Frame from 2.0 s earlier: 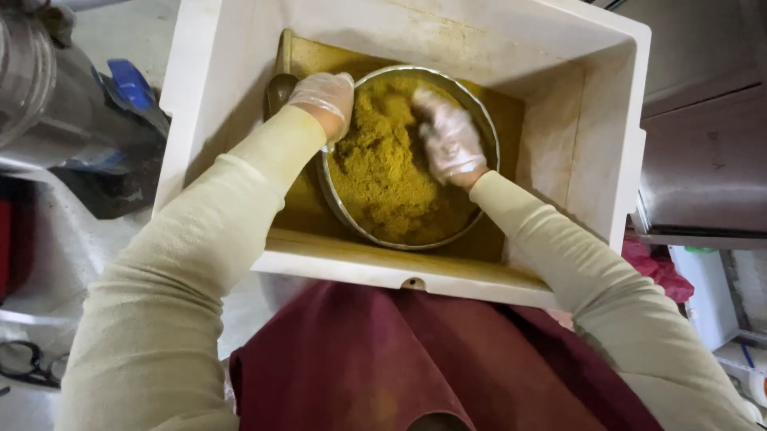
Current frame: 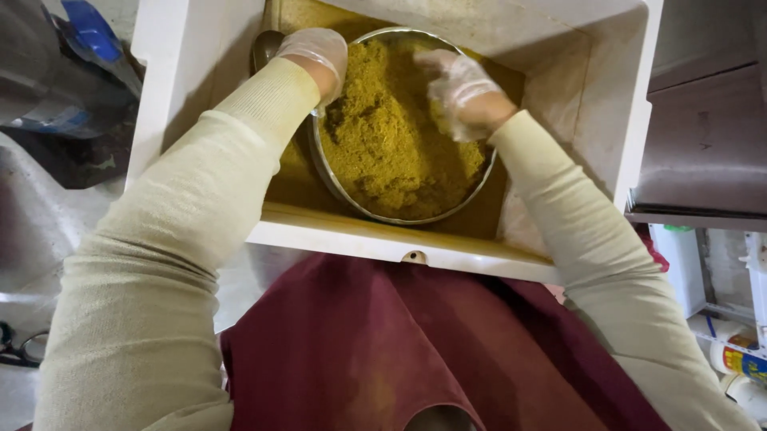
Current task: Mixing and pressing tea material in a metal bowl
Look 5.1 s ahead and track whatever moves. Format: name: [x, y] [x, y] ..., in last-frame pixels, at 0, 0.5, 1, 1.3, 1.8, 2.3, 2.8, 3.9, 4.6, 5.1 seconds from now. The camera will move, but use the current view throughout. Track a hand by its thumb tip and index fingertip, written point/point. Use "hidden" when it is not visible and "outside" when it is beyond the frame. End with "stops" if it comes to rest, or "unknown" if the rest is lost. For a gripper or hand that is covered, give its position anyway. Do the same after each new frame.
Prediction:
round metal sieve bowl of tea powder: [404, 126] [400, 126] [402, 125] [400, 133] [406, 127] [435, 126] [444, 122] [421, 128] stops
left hand: [320, 89]/[316, 68] [321, 97]/[317, 68] [325, 76]/[318, 63] [323, 91]/[316, 75] [323, 59]/[315, 48] [451, 161]/[453, 152] [451, 116]/[441, 119] [436, 107]/[424, 112] [429, 103]/[437, 97] [457, 126]/[452, 123]
right hand: [451, 110]/[425, 73] [427, 84]/[428, 69] [435, 87]/[413, 61] [437, 87]/[413, 54] [449, 66]/[426, 65] [502, 96]/[489, 93] [505, 99]/[501, 100] [494, 114]/[490, 87] [488, 94]/[485, 76] [503, 103]/[483, 59]

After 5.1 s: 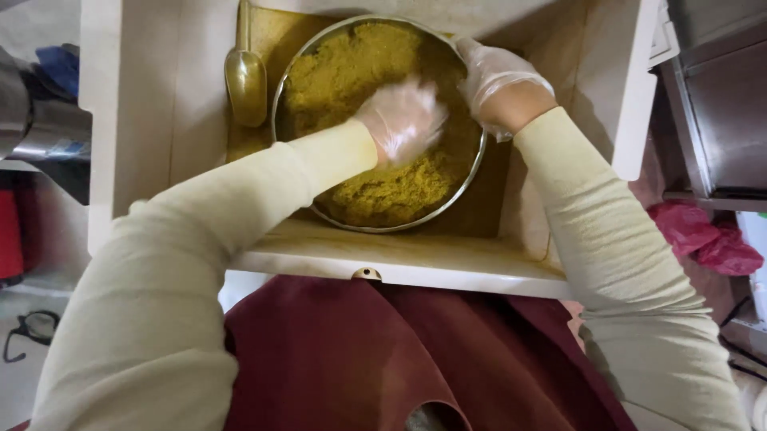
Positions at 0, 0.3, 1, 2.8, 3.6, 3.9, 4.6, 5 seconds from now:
round metal sieve bowl of tea powder: [379, 123] [378, 121] [378, 122] [356, 121] [356, 121] [356, 121] [364, 110] [384, 99]
left hand: [428, 122]/[426, 118] [408, 134]/[406, 130] [420, 179]/[429, 163] [363, 49]/[370, 64] outside [324, 3]/[348, 4] [288, 48]/[279, 57] [292, 18]/[289, 34]
right hand: [484, 92]/[460, 44] [464, 87]/[458, 54] [489, 105]/[477, 80] [465, 79]/[452, 35] [268, 137]/[307, 153] [357, 166]/[366, 168] [460, 155]/[454, 115] [485, 63]/[480, 85]

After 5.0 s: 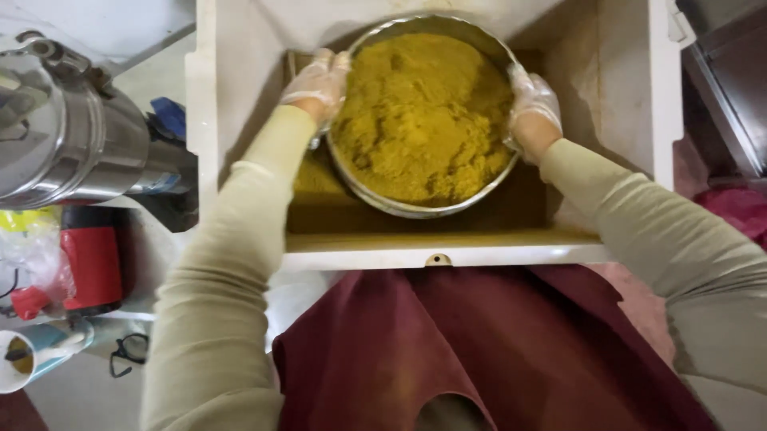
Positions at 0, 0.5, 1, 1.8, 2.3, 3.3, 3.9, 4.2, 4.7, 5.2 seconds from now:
round metal sieve bowl of tea powder: [424, 114] [407, 105] [427, 106] [433, 112] [423, 114] [427, 96] [414, 112] [415, 118] [418, 117] [449, 125]
left hand: [344, 56]/[338, 71] [343, 42]/[350, 46] [314, 40]/[320, 47] [333, 66]/[336, 79] [328, 80]/[335, 73] [332, 90]/[340, 81] [330, 88]/[333, 88] [327, 105]/[331, 92] [336, 99]/[333, 104] [356, 94]/[348, 102]
right hand: [513, 68]/[510, 89] [524, 39]/[515, 53] [520, 51]/[524, 59] [504, 86]/[516, 47] [515, 104]/[506, 51] [550, 87]/[515, 34] [547, 92]/[510, 55] [541, 106]/[514, 74] [547, 96]/[505, 66] [550, 92]/[520, 80]

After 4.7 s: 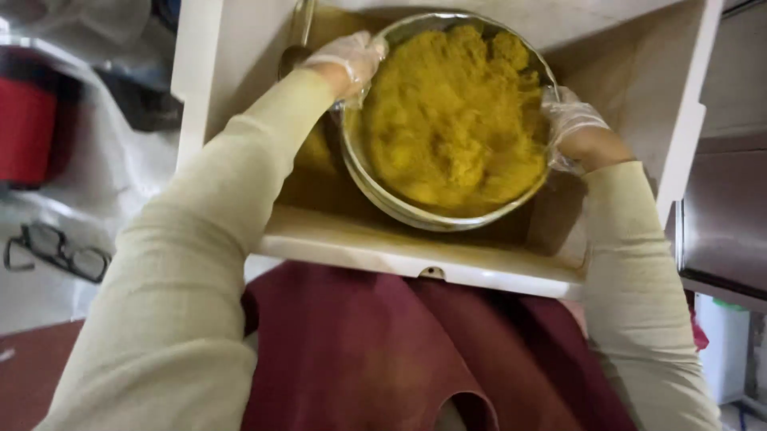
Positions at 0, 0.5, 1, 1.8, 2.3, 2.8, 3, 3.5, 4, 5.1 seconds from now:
round metal sieve bowl of tea powder: [449, 120] [474, 139] [469, 131] [446, 130] [444, 122] [444, 119] [440, 106] [450, 121] [445, 114] [472, 135]
left hand: [381, 70]/[375, 73] [406, 74]/[390, 77] [363, 98]/[389, 69] [365, 90]/[366, 83] [359, 96]/[356, 84] [383, 38]/[359, 62] [375, 4]/outside [382, 70]/[378, 61] [363, 84]/[370, 63] [374, 106]/[367, 97]
right hand: [573, 148]/[546, 103] [574, 143]/[551, 120] [573, 144]/[553, 126] [535, 122]/[536, 95] [527, 115]/[535, 94] [534, 139]/[526, 90] [529, 116]/[534, 81] [536, 128]/[540, 92] [557, 145]/[554, 96] [554, 146]/[541, 101]

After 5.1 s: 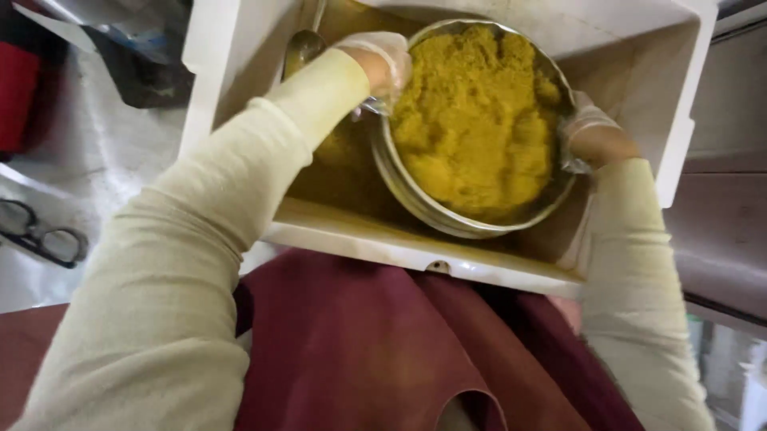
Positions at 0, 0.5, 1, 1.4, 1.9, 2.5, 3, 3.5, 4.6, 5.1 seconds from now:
round metal sieve bowl of tea powder: [475, 127] [442, 114] [449, 113] [439, 110] [460, 123] [472, 125] [456, 118] [456, 116] [453, 111] [438, 118]
left hand: [379, 88]/[372, 78] [355, 85]/[354, 59] [371, 80]/[362, 64] [357, 62]/[351, 51] [397, 114]/[392, 84] [385, 105]/[382, 82] [376, 66]/[371, 63] [381, 69]/[378, 60] [360, 62]/[355, 53] [355, 88]/[365, 55]
right hand: [553, 144]/[543, 100] [536, 141]/[531, 102] [535, 144]/[531, 106] [536, 144]/[531, 105] [544, 136]/[540, 100] [561, 137]/[556, 100] [557, 146]/[547, 117] [552, 167]/[552, 106] [563, 149]/[538, 113] [536, 181]/[528, 106]

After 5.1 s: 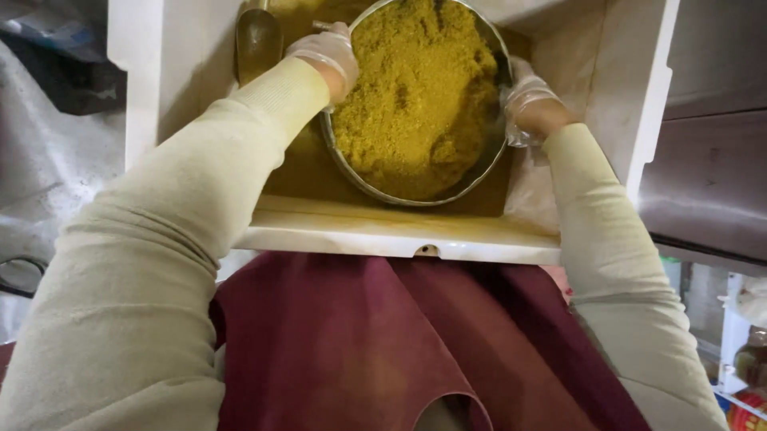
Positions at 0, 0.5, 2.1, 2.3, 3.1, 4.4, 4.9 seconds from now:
left hand: [324, 77]/[330, 40] [315, 100]/[319, 77] [325, 100]/[337, 49] [331, 93]/[337, 51] [336, 97]/[340, 44] [328, 82]/[338, 44] [330, 94]/[340, 53]
right hand: [522, 151]/[507, 75] [514, 67]/[493, 77] [420, 134]/[434, 105] [388, 124]/[404, 56] [380, 132]/[390, 132] [447, 94]/[451, 52] [415, 95]/[413, 95]

